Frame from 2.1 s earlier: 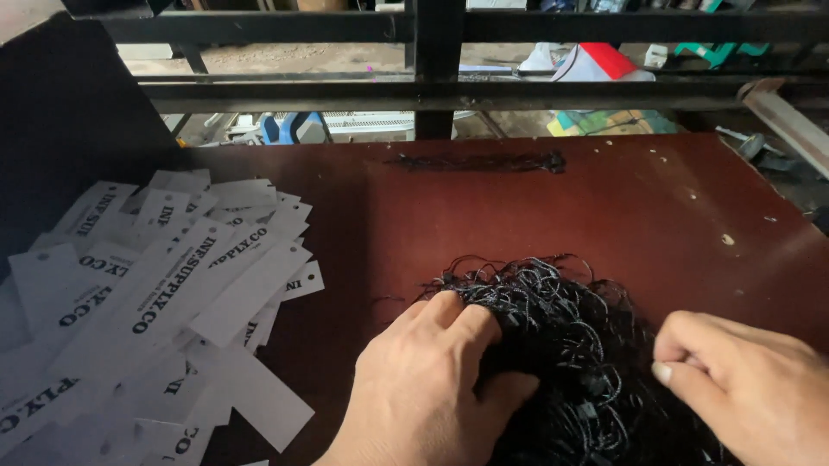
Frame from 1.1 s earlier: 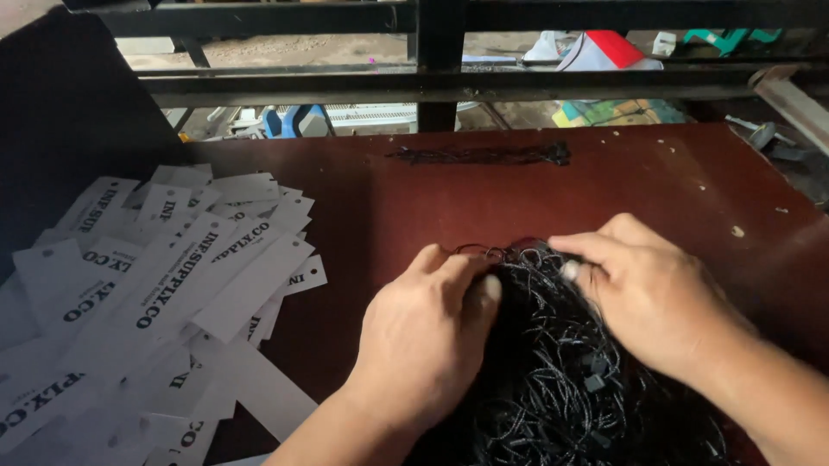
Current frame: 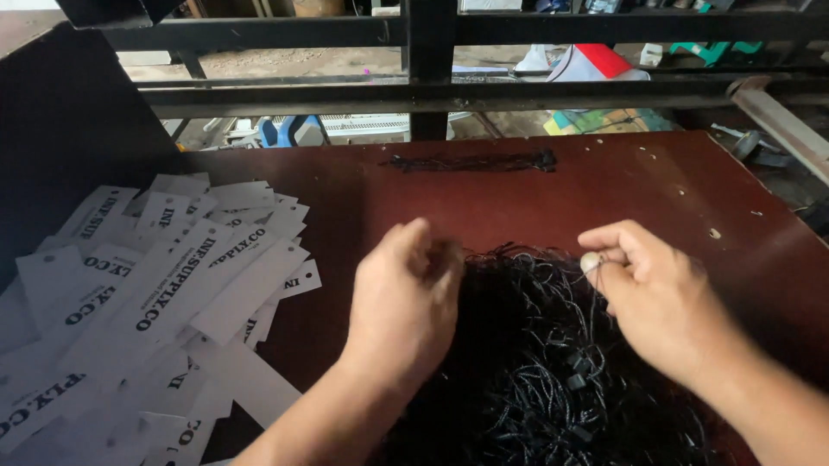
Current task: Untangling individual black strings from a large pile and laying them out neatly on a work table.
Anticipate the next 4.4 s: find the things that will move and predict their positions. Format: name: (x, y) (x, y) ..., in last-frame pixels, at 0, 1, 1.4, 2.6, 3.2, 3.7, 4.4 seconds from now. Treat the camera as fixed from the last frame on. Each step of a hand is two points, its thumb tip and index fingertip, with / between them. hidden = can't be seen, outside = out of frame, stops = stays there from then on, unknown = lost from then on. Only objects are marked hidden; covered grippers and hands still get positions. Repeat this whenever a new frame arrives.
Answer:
tangled pile of black strings: (544, 356) (546, 353) (538, 371) (554, 367) (538, 372) (534, 372) (532, 371)
left hand: (453, 249)/(429, 277) (448, 254)/(438, 262) (487, 250)/(501, 256) (475, 303)/(479, 305) (490, 258)/(490, 280) (505, 249)/(502, 272) (458, 296)/(466, 283)
right hand: (594, 265)/(579, 253) (626, 250)/(603, 240) (543, 281)/(520, 230) (535, 251)/(512, 229) (514, 268)/(498, 253) (533, 257)/(529, 277) (489, 290)/(485, 287)

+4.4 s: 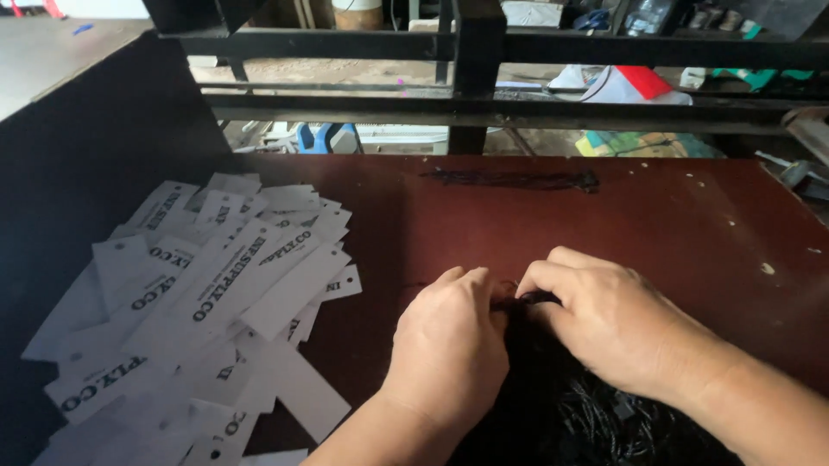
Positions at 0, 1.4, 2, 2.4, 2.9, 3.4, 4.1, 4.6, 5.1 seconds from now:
tangled pile of black strings: (570, 395) (569, 403) (591, 410) (601, 398) (603, 396) (577, 383) stops
black tag string: hidden hidden (569, 294) (560, 286) (612, 261) (705, 212) (533, 227) (516, 192) (515, 184)
left hand: (498, 313)/(505, 300) (496, 320)/(509, 312) (568, 314)/(557, 319) (521, 317)/(535, 286) (561, 298)/(542, 314) (627, 265)/(600, 308) (444, 218)/(444, 226) (440, 192)/(433, 185) (436, 186)/(431, 187)
right hand: (528, 309)/(522, 306) (574, 327)/(524, 306) (555, 313)/(530, 324) (573, 285)/(563, 282) (663, 214)/(641, 236) (764, 149)/(767, 119) (613, 234)/(619, 234) (591, 198)/(601, 203) (589, 187)/(599, 197)

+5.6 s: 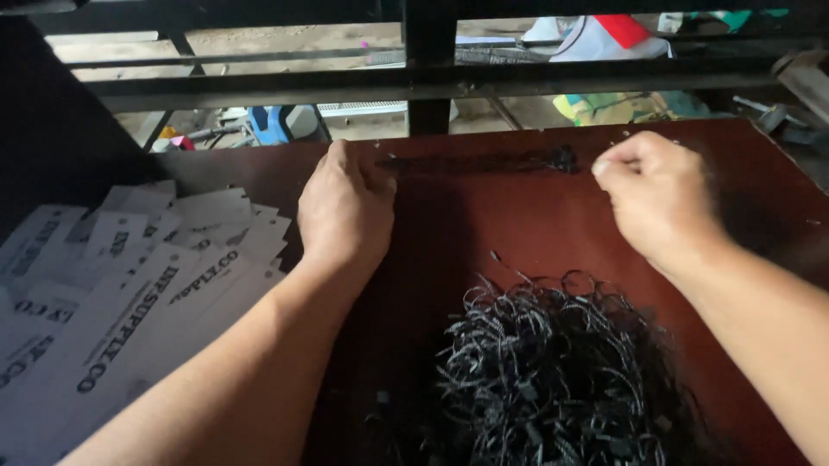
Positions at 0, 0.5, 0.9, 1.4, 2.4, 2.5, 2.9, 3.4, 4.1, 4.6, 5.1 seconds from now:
tangled pile of black strings: (551, 378) (551, 378) (543, 385) (551, 423) outside outside (569, 430) (549, 409) (570, 400) stops
black tag string: hidden hidden hidden (507, 307) (533, 377) (546, 373) (546, 321) (551, 315) (509, 307) (511, 311) (558, 264)
left hand: (374, 176)/(372, 159) (465, 329)/(440, 324) (437, 321)/(429, 340) (449, 308)/(457, 306) (544, 393)/(504, 353) (547, 414)/(536, 382) (449, 319)/(430, 331) (444, 347)/(443, 339) (492, 327)/(494, 335) (507, 338)/(507, 312) (556, 295)/(555, 324)
right hand: (606, 168)/(599, 169) (569, 305)/(552, 297) (584, 319)/(579, 325) (566, 317)/(546, 293) (543, 377)/(542, 393) (561, 358)/(564, 375) (601, 305)/(583, 305) (566, 326)/(554, 321) (511, 301)/(488, 302) (522, 315)/(529, 314) (598, 185)/(600, 222)

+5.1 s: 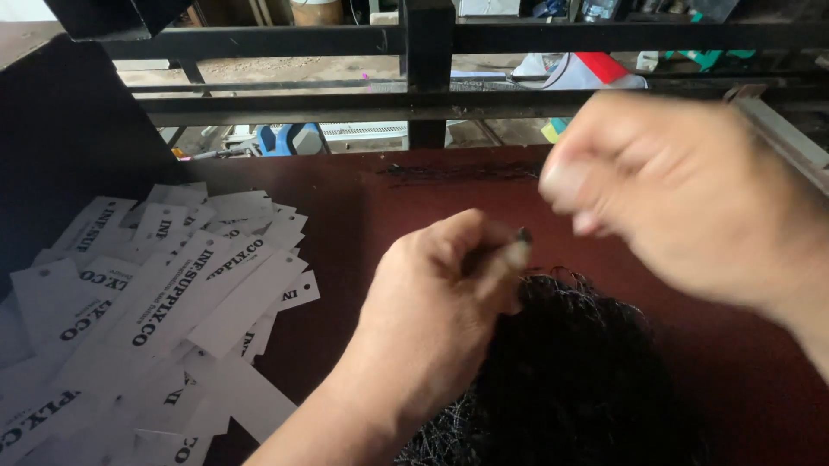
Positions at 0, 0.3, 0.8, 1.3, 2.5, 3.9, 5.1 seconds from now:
black tag string: (528, 227) (504, 253) (540, 265) (546, 203) (483, 219) (498, 179) (478, 176)
left hand: (527, 247)/(527, 271) (502, 242)/(490, 245) (523, 249)/(515, 248) (484, 242)/(481, 250) (385, 217)/(379, 229) (448, 195)/(430, 189) (458, 212)/(431, 172)
right hand: (556, 169)/(559, 196) (519, 287)/(482, 267) (541, 270)/(538, 272) (634, 160)/(634, 164) (581, 219)/(577, 222) (574, 180)/(564, 174) (535, 174)/(529, 151)

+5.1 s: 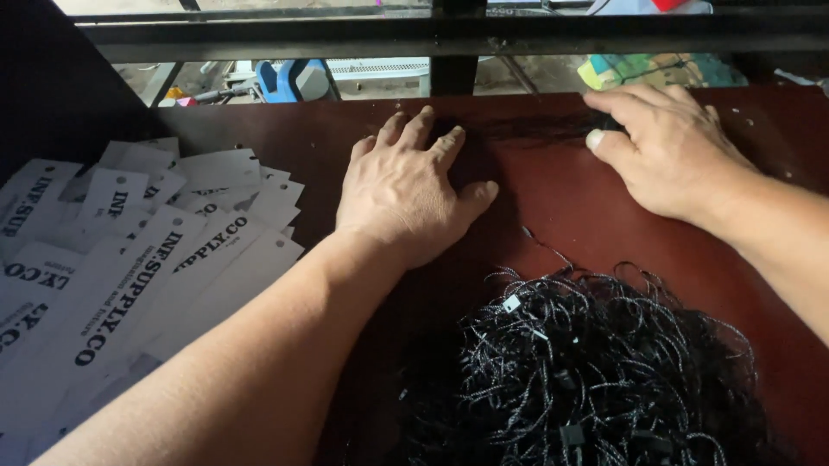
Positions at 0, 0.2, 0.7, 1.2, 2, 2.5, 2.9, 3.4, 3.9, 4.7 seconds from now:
tangled pile of black strings: (596, 373) (596, 373) (596, 373) (561, 380) (573, 389) (572, 390) (579, 398) (609, 451) (609, 451) (613, 385)
black tag string: hidden hidden hidden hidden hidden hidden hidden (590, 290) (589, 316) (631, 268)
left hand: (493, 184)/(459, 127) (495, 186)/(459, 123) (474, 173)/(437, 114) (536, 328)/(507, 286) (530, 305)/(493, 344) (515, 305)/(511, 309) (496, 306)/(498, 316) (574, 310)/(539, 327) (661, 364)/(640, 295) (532, 384)/(548, 351)
right hand: (597, 133)/(588, 99) (599, 134)/(588, 114) (665, 130)/(680, 85) (582, 318)/(553, 277) (581, 315)/(560, 283) (580, 317)/(558, 284) (592, 316)/(566, 287) (602, 312)/(589, 264) (582, 333)/(614, 362) (717, 215)/(708, 226)

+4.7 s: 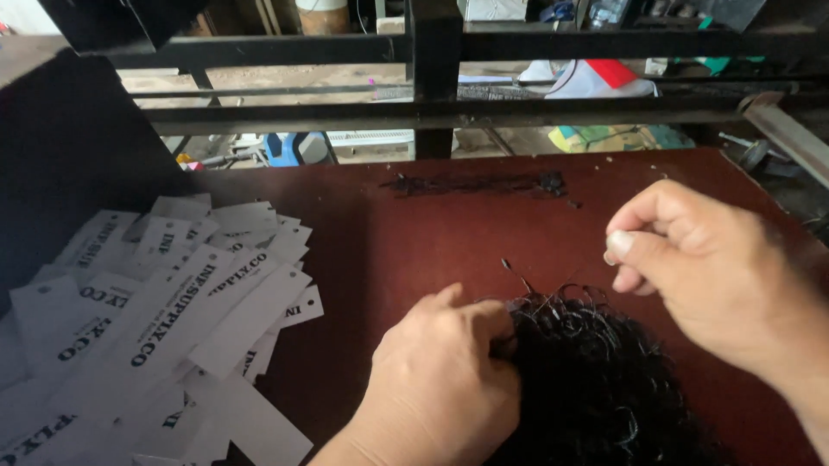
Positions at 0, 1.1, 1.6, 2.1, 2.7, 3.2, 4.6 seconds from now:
tangled pile of black strings: (570, 388) (552, 391) stops
black tag string: (563, 282) (556, 286) (578, 224) (497, 222) (484, 194) (486, 200) (489, 200)
left hand: (494, 375)/(508, 352) (520, 312)/(498, 278) (580, 259)/(582, 262) (418, 217)/(405, 224) (406, 189)/(396, 186) (405, 190)/(399, 190) (454, 232)/(424, 193)
right hand: (620, 242)/(616, 250) (581, 288)/(574, 284) (595, 198)/(593, 196) (579, 218)/(571, 222) (559, 194)/(556, 194) (599, 191)/(583, 176) (563, 224)/(556, 198)

